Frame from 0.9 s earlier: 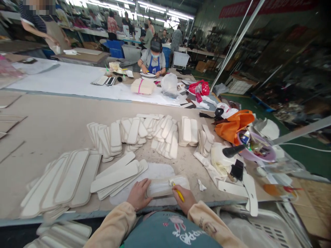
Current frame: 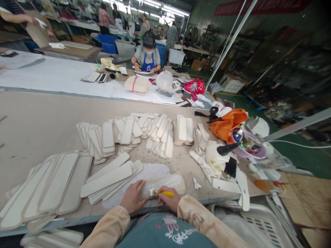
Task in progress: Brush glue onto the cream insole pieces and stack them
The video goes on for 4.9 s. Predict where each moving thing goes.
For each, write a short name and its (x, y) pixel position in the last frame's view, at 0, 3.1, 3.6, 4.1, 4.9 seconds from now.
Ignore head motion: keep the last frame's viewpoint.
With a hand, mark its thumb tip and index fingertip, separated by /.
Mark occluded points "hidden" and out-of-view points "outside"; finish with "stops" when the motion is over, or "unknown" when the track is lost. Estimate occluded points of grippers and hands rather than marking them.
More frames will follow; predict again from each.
yellow-handled glue brush: (163, 193) hidden (194, 191) (189, 181) (187, 181)
cream insole piece: (107, 179) hidden (164, 199) (163, 187) (163, 186)

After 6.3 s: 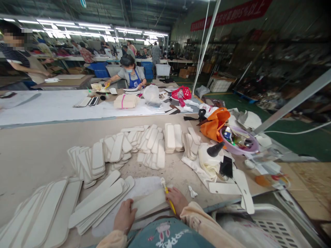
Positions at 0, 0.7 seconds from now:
yellow-handled glue brush: (169, 196) (179, 186)
right hand: (168, 200)/(166, 201) (174, 189)/(175, 188)

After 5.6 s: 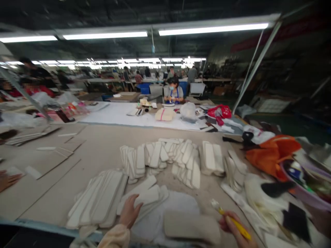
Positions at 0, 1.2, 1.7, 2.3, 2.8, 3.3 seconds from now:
yellow-handled glue brush: (233, 221) (192, 227) (230, 237) (193, 234) (236, 240) (206, 239)
left hand: (139, 205)/(138, 198) (170, 238)/(171, 216) (171, 236)/(171, 215) (171, 237)/(171, 216) (170, 234)/(172, 215) (170, 234)/(171, 215)
right hand: (226, 224)/(223, 221) (188, 227)/(186, 228) (221, 232)/(219, 233) (189, 235)/(186, 235) (230, 236)/(226, 236) (202, 238)/(198, 236)

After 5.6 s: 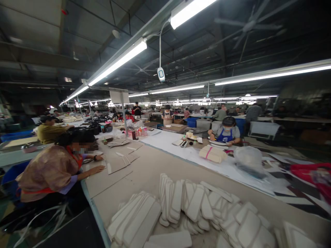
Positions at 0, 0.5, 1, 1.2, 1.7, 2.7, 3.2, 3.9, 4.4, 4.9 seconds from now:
cream insole piece: (170, 240) (170, 239) outside outside outside outside outside outside outside outside

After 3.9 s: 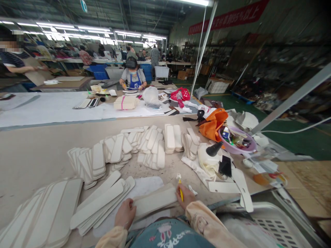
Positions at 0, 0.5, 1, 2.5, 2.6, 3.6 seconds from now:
yellow-handled glue brush: (180, 190) (180, 188) (172, 188) (178, 186) (178, 187) (173, 186)
beige fabric insole backing: (154, 202) (159, 202) (148, 190) (148, 193) (147, 193) (152, 193)
cream insole piece: (154, 202) (159, 202) (148, 189) (148, 192) (148, 192) (152, 192)
left hand: (133, 206)/(133, 205) (141, 201)/(140, 197) (128, 168)/(125, 165) (125, 174)/(124, 171) (124, 174)/(124, 171) (144, 181)/(144, 175)
right hand: (179, 193)/(178, 191) (175, 193)/(177, 188) (164, 195)/(170, 191) (168, 192)/(174, 188) (168, 193)/(173, 189) (165, 193)/(169, 189)

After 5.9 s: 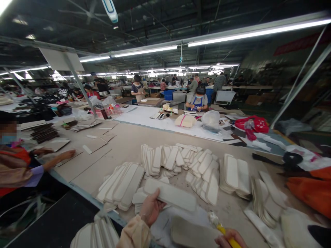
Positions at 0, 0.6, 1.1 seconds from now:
beige fabric insole backing: (170, 195) (132, 175) (132, 175)
cream insole piece: (170, 195) (132, 175) (132, 175)
left hand: (159, 188)/(160, 188) (170, 212)/(166, 202) outside/(189, 217)

